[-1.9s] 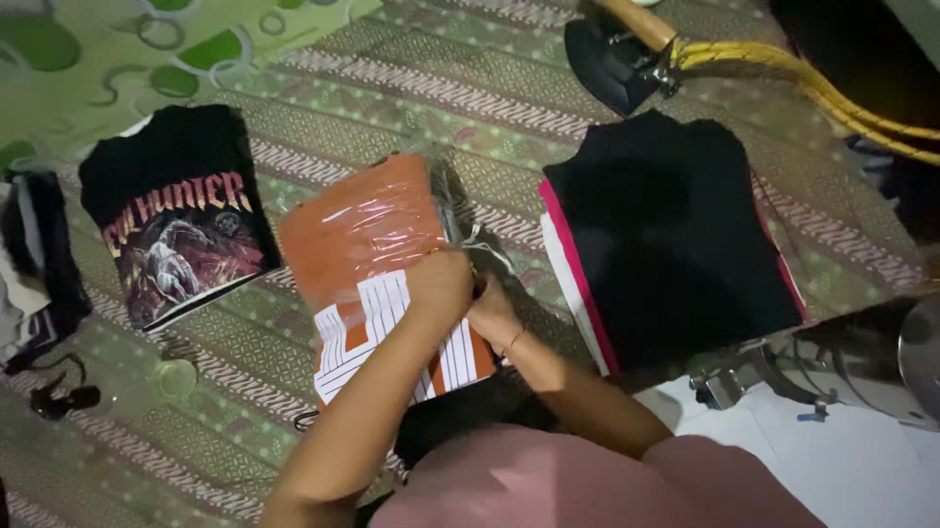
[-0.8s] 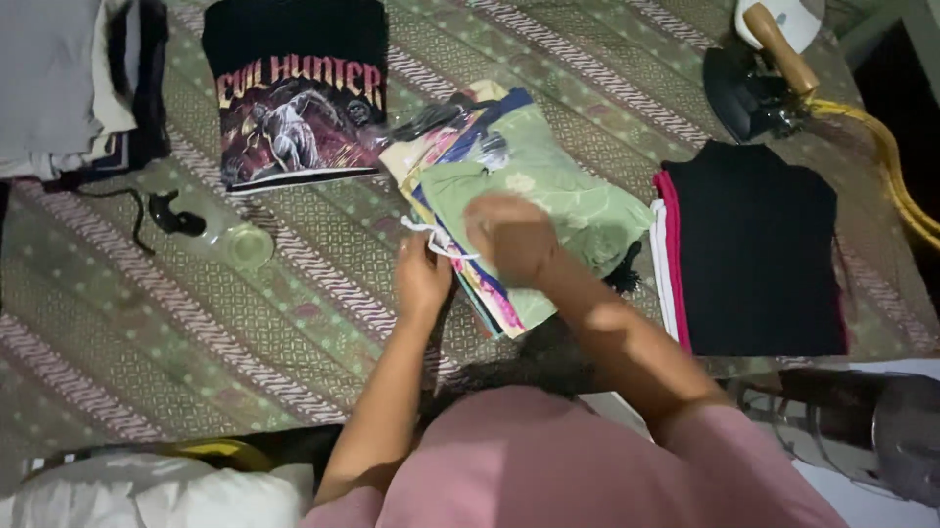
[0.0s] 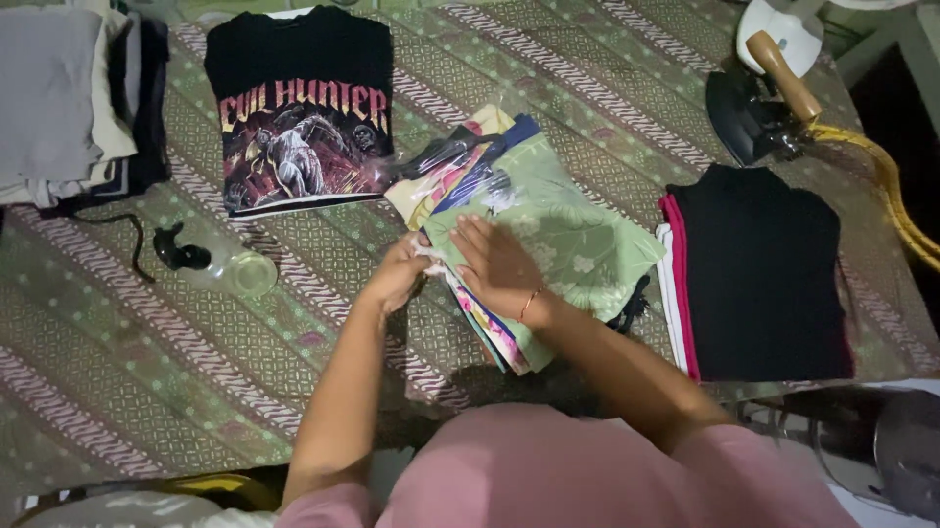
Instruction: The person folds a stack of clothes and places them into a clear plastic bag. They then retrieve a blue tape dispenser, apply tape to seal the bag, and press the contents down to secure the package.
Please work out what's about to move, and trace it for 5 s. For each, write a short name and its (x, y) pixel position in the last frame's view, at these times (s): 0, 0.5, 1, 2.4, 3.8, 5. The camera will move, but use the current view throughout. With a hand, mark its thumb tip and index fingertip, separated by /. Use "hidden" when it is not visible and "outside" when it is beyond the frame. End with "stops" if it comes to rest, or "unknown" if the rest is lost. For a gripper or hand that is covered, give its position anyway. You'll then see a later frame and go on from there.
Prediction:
stack of folded clothes, green and orange outer garments: (521, 238) (519, 240) (519, 232) (518, 249) (514, 287) (516, 205)
clear plastic bag: (470, 183) (475, 189) (480, 191) (509, 214) (504, 259) (514, 187)
left hand: (432, 263)/(426, 247) (433, 241)/(426, 247) (458, 279)/(459, 277) (499, 323)/(483, 329) (464, 319)/(463, 313) (478, 259)/(443, 214)
right hand: (460, 268)/(453, 233) (459, 278)/(447, 249) (437, 266)/(419, 237) (628, 274)/(612, 269) (518, 273)/(559, 192) (567, 228)/(575, 213)

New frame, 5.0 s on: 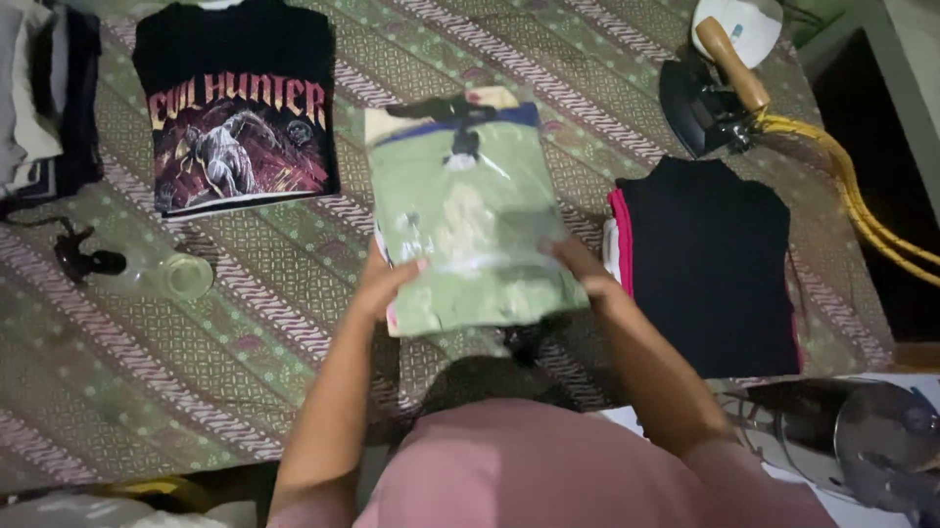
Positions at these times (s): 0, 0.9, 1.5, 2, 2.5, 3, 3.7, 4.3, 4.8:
stack of folded clothes, green and orange outer garments: (467, 217) (461, 194) (459, 188) (460, 189) (471, 193) (470, 190) (469, 192) (481, 195) (479, 199)
clear plastic bag: (464, 198) (462, 184) (460, 181) (460, 183) (471, 193) (470, 193) (470, 211) (483, 216) (481, 216)
left hand: (429, 273)/(393, 227) (422, 264)/(416, 257) (410, 303)/(411, 293) (408, 288)/(403, 292) (413, 311)/(411, 307) (418, 272)/(391, 253) (378, 331)/(380, 320) (435, 320)/(428, 329) (436, 349)/(429, 344)
right hand: (517, 240)/(528, 223) (536, 245)/(537, 230) (558, 265)/(557, 259) (545, 238)/(545, 230) (556, 274)/(555, 280) (544, 273)/(551, 258) (573, 314)/(579, 324) (508, 318)/(522, 323) (470, 301)/(480, 314)

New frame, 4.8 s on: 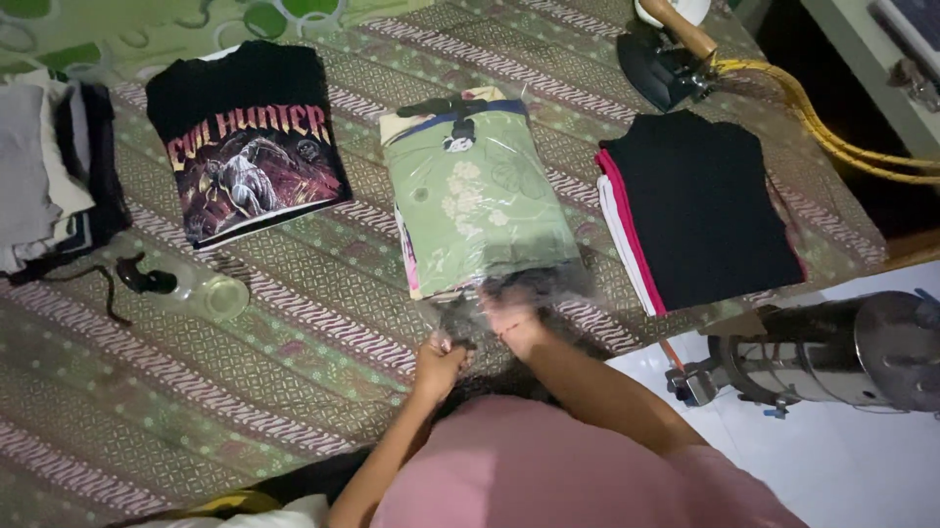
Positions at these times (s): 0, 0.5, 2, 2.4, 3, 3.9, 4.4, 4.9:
stack of folded clothes, green and orange outer garments: (477, 198) (459, 180) (455, 190) (455, 190) (452, 191) (452, 173) stops
clear plastic bag: (482, 214) (468, 199) (464, 206) (464, 203) (462, 206) (460, 177) (465, 174) (465, 165)
left hand: (460, 351)/(452, 347) (480, 321)/(470, 348) (524, 315)/(525, 308) (536, 318)/(537, 298) (523, 236)/(507, 192) (546, 250)/(541, 248) (551, 240)/(550, 238) (563, 242)/(561, 233)
right hand: (485, 299)/(498, 310) (488, 278)/(493, 284) (469, 282)/(453, 269) (529, 296)/(518, 281) (483, 144)/(484, 122) (517, 281)/(524, 275) (459, 211)/(484, 161) (442, 177)/(469, 120)

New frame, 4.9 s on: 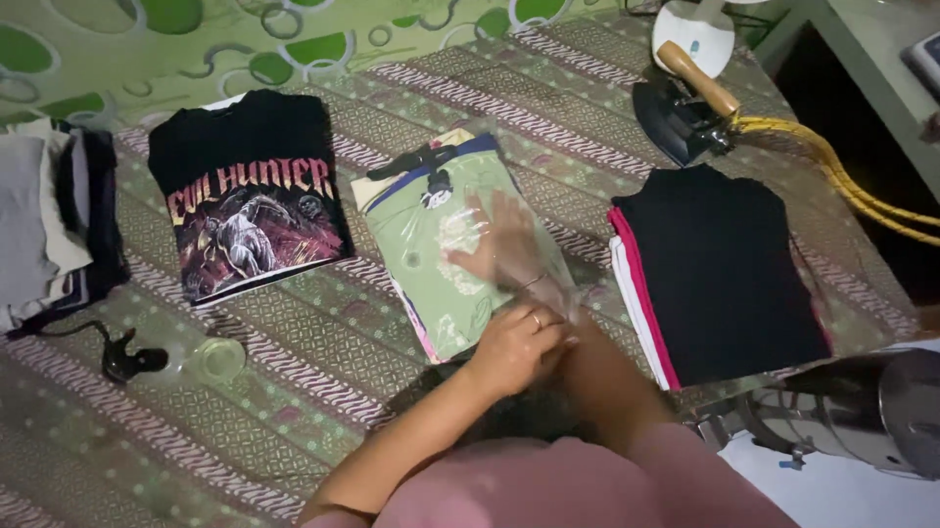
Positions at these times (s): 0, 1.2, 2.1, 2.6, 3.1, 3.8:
stack of folded clothes, green and orange outer garments: (458, 246) (463, 245) (458, 263) (454, 265) (454, 258) (457, 251)
clear plastic bag: (467, 249) (474, 254) (466, 269) (464, 277) (466, 280) (468, 272)
left hand: (570, 341)/(568, 330) (504, 225)/(484, 203) (557, 380)/(561, 346) (543, 383)/(561, 360) (546, 422)/(559, 379) (449, 402)/(450, 400)
right hand: (443, 254)/(471, 196) (469, 312)/(480, 270) (464, 355)/(456, 298) (501, 343)/(476, 292) (504, 361)/(498, 323) (495, 377)/(508, 375)

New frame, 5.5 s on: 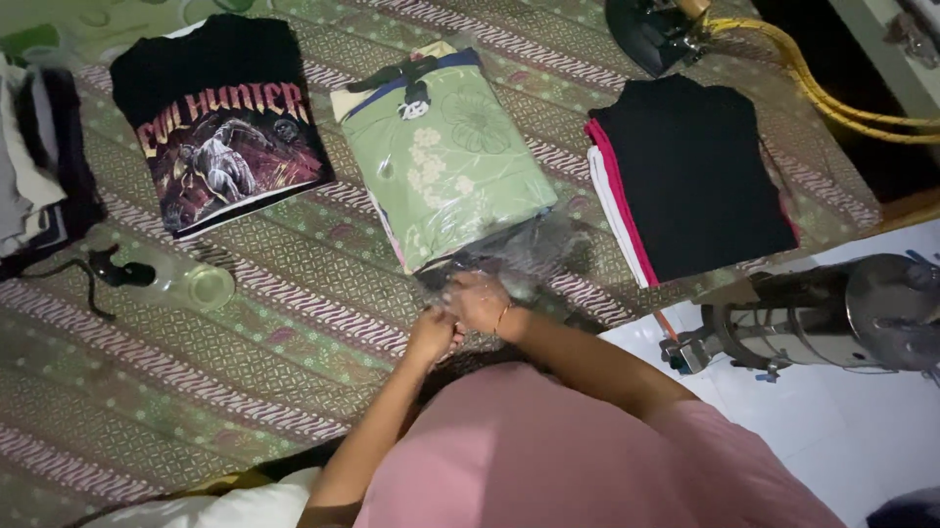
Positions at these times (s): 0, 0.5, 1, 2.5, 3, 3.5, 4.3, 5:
stack of folded clothes, green and orange outer garments: (444, 161) (442, 165) (428, 166) (436, 224) (446, 230) (463, 240) (434, 242) (439, 244)
clear plastic bag: (452, 182) (455, 189) (440, 193) (432, 211) (442, 218) (451, 225) (439, 217) (446, 220)
left hand: (453, 315)/(460, 322) (456, 297)/(440, 326) (399, 279)/(400, 296) (180, 148)/(212, 168) (341, 195)/(323, 154) (312, 193)/(344, 208) (391, 221)/(363, 205) (332, 182)/(349, 190)
right hand: (451, 299)/(449, 291) (536, 293)/(557, 279) (532, 250)/(534, 222) (554, 169)/(522, 98) (541, 120)/(532, 145) (572, 106)/(566, 129) (536, 109)/(524, 123) (508, 120)/(516, 138)

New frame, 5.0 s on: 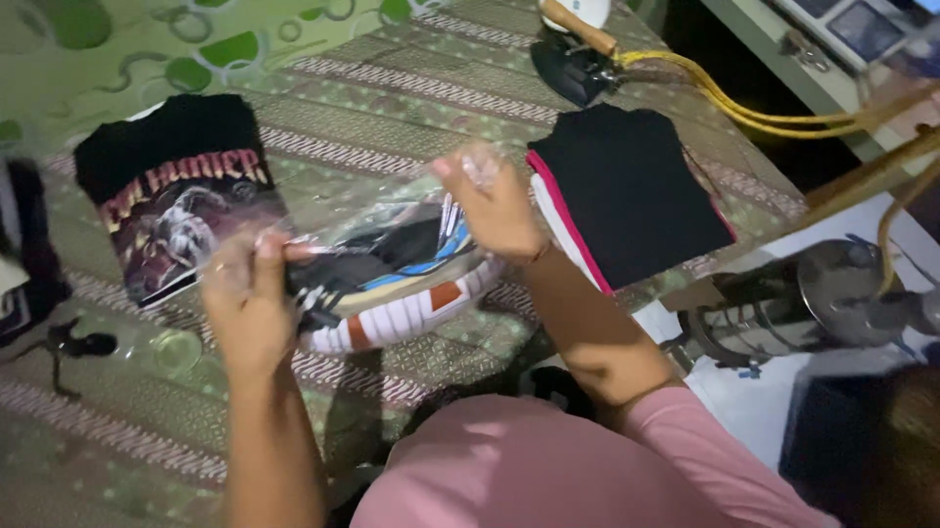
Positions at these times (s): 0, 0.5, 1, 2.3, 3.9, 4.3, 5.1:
stack of folded clothes, green and orange outer garments: (394, 282) (367, 308) (364, 309) (377, 318) (351, 314) (361, 283) (323, 275)
clear plastic bag: (385, 261) (358, 289) (358, 292) (368, 300) (354, 308) (367, 278) (342, 281)
left hand: (267, 238)/(287, 243) (276, 272)/(261, 274) (219, 265)/(242, 268) (269, 316)/(247, 282) (245, 358)/(184, 387) (303, 325)/(229, 324) (336, 308)/(280, 324)
right hand: (432, 163)/(445, 178) (395, 189)/(425, 201) (412, 175)/(427, 185) (417, 210)/(418, 215) (433, 206)/(435, 209) (468, 246)/(459, 245) (364, 213)/(380, 195)

